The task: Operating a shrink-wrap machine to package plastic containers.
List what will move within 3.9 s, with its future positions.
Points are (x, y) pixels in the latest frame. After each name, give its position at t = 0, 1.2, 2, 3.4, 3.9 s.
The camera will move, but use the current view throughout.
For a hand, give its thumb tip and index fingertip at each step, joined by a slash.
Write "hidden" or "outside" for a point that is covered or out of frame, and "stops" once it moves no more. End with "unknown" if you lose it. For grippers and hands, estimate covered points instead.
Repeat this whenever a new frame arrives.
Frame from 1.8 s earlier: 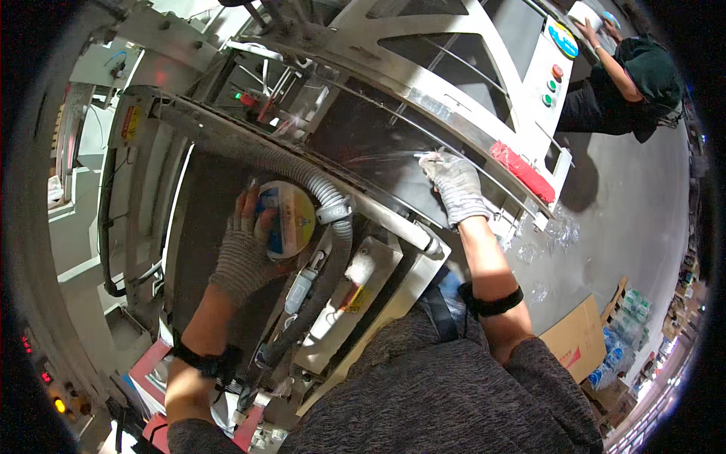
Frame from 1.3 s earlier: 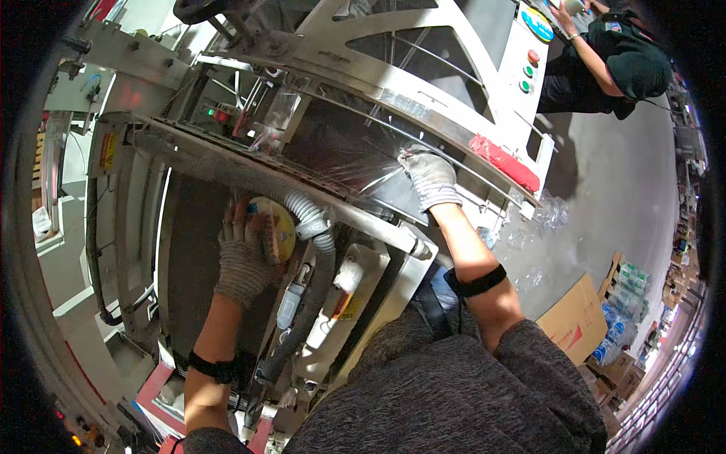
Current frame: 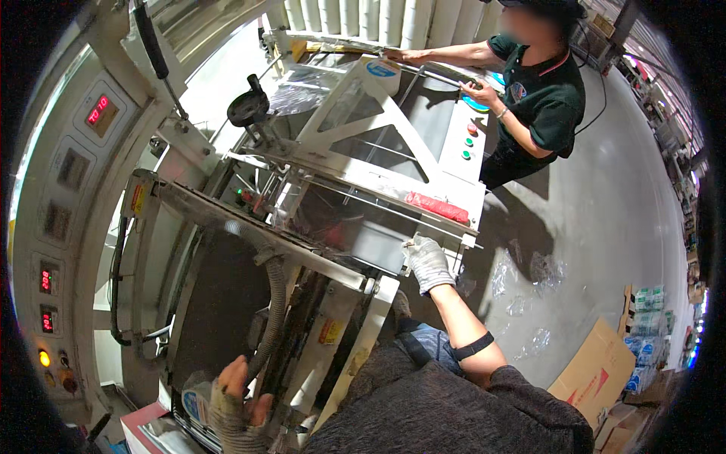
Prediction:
white plastic tub with blue and yellow lid: (380, 77) (380, 77) (380, 77) (279, 259) (271, 265)
left hand: (268, 395)/(242, 367) (303, 388)/(289, 356) (218, 353)/(218, 325) (286, 304)/(270, 253) (275, 309)/(262, 265)
right hand: (407, 245)/(407, 245) (420, 241)/(422, 246) (412, 236)/(416, 245) (372, 232)/(377, 235) (377, 235)/(386, 238)

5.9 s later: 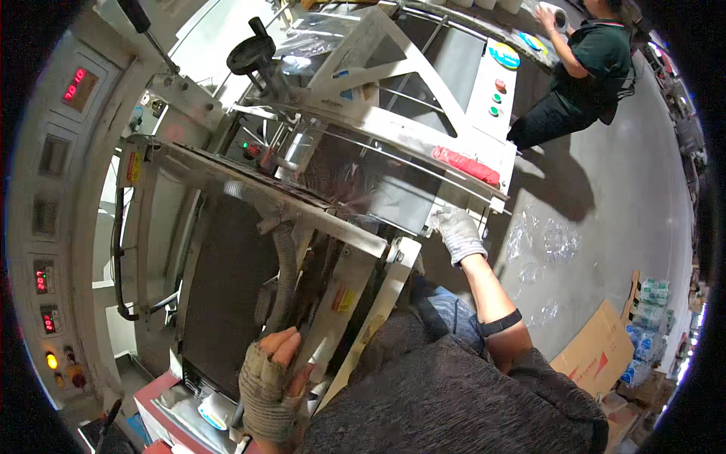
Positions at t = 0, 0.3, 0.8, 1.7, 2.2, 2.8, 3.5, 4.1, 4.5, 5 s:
white plastic tub with blue and yellow lid: (356, 89) (356, 89) (356, 89) (279, 224) (283, 229) (229, 317) (221, 409) (221, 409) (221, 409) hidden
left hand: (309, 365)/(297, 337) (304, 363)/(291, 335) (264, 369)/(250, 341) (281, 269)/(264, 215) (291, 264)/(278, 216) (224, 347)/(207, 315) (288, 377)/(265, 349) (308, 367)/(292, 341) (299, 361)/(285, 334) (290, 363)/(271, 336)
right hand: (431, 217)/(436, 218) (430, 214)/(433, 216) (422, 197)/(426, 202) (384, 187)/(387, 185) (392, 190)/(398, 193) (394, 187)/(397, 183) (423, 233)/(432, 232) (429, 227)/(438, 227) (425, 222)/(436, 221) (425, 212)/(430, 214)

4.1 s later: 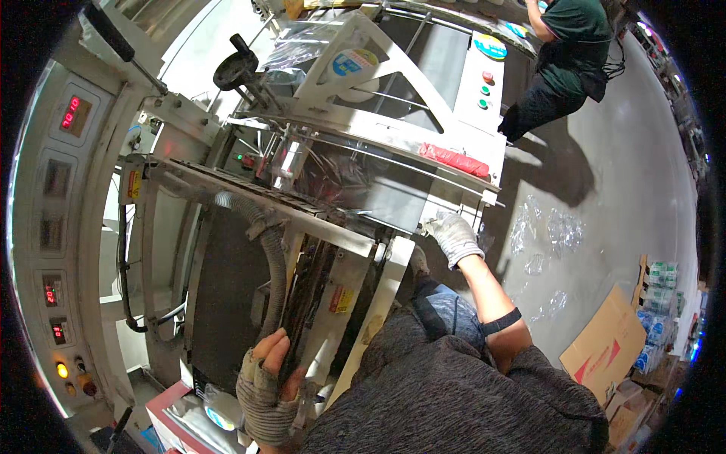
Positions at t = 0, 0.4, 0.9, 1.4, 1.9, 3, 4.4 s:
white plastic tub with blue and yellow lid: (355, 74) (355, 74) (355, 74) (355, 74) (355, 74) (255, 218) hidden
clear shrink-wrap film: (344, 179) (344, 179) (344, 179) (344, 179) (344, 179) (356, 192) (345, 184)
left hand: (303, 368)/(286, 342) (294, 362)/(278, 335) (285, 363)/(266, 337) (230, 347)/(224, 318) (240, 285)/(233, 248) (264, 305)/(244, 265) (268, 368)/(245, 340)
right hand: (425, 225)/(435, 225) (421, 220)/(432, 218) (419, 210)/(425, 212) (414, 202)/(418, 204) (384, 178)/(387, 179) (396, 193)/(402, 194) (421, 219)/(430, 218)

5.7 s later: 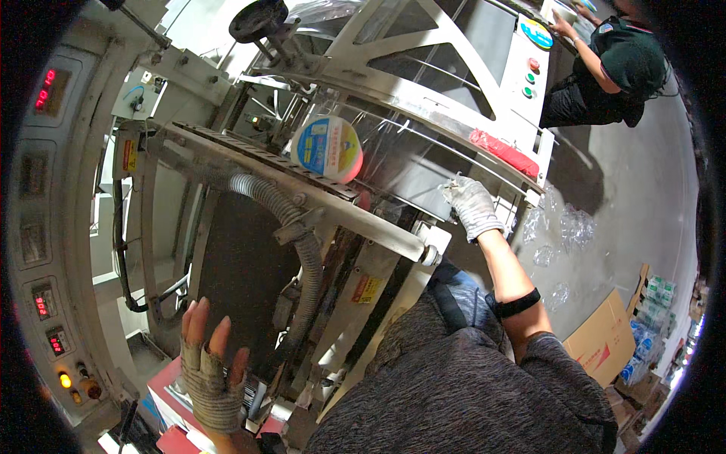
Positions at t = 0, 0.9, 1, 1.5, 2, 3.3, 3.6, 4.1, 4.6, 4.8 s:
white plastic tub with blue and yellow lid: (328, 149) (306, 212) (308, 211) (290, 226) (241, 330) (241, 420) (241, 420) (241, 420) hidden hidden
white plastic tub with blue and yellow lid: hidden hidden hidden hidden (426, 0) (426, 0) (426, 0) (426, 0) (426, 0) (402, 35)
left hand: (241, 351)/(227, 320) (308, 254)/(293, 198) (313, 252)/(294, 198) (291, 259)/(276, 217) (229, 340)/(193, 310) (348, 372)/(339, 340) (341, 364)/(332, 334) (334, 363)/(323, 333) (246, 334)/(234, 301) (255, 286)/(245, 241)
right hand: (439, 194)/(447, 190) (413, 169)/(416, 169) (416, 170)/(421, 172) (413, 172)/(415, 169) (428, 173)/(435, 169) (456, 215)/(464, 215) (454, 210)/(463, 213) (451, 206)/(461, 206) (443, 181)/(445, 179) (427, 170)/(429, 166)

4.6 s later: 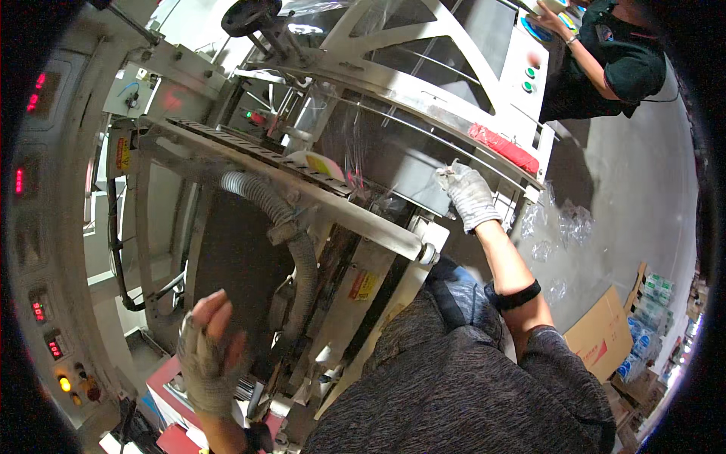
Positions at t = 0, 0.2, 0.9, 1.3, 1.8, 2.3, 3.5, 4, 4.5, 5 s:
white plastic tub with blue and yellow lid: (319, 170) (313, 182) (300, 208) (271, 245) (234, 347) (248, 438) (248, 438) hidden hidden hidden
white plastic tub with blue and yellow lid: hidden hidden hidden hidden outside outside outside outside outside (303, 164)
left hand: (241, 335)/(228, 301) (250, 284)/(239, 239) (304, 247)/(296, 196) (274, 278)/(251, 239) (230, 349)/(191, 320) (365, 387)/(350, 354) (327, 375)/(319, 350) (243, 341)/(235, 312) (264, 267)/(241, 227) (308, 249)/(286, 192)
right hand: (440, 176)/(442, 174) (424, 165)/(426, 161) (415, 161)/(419, 162) (418, 166)/(425, 167) (440, 201)/(443, 206) (436, 240)/(443, 239) (440, 246)/(450, 244) (455, 186)/(457, 185) (416, 161)/(427, 153) (414, 165)/(417, 162)

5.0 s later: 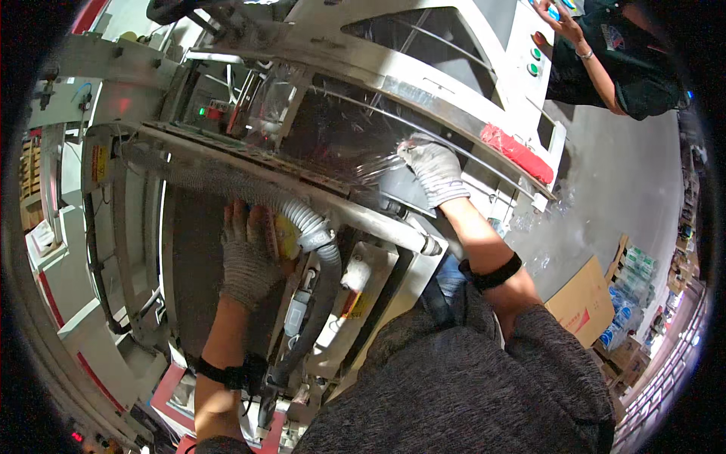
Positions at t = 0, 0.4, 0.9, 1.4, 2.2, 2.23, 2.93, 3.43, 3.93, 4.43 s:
white plastic tub with blue and yellow lid: (278, 233) (264, 251) (227, 354) outside outside outside outside hidden hidden hidden
white plastic tub with blue and yellow lid: hidden hidden outside outside outside outside outside outside (269, 249) (279, 234)
left hand: (289, 262)/(257, 203) (281, 262)/(255, 213) (220, 359)/(190, 336) (371, 412)/(367, 399) (373, 406)/(367, 386) (372, 405)/(367, 386) (352, 418)/(347, 407) (260, 423)/(248, 413) (264, 287)/(234, 229) (287, 262)/(261, 205)
right hand: (404, 156)/(406, 151) (397, 152)/(403, 149) (422, 161)/(425, 158) (435, 252)/(432, 248) (434, 254)/(433, 254) (434, 253)/(433, 254) (452, 218)/(457, 212) (434, 182)/(437, 174) (396, 159)/(401, 152) (402, 152)/(412, 156)

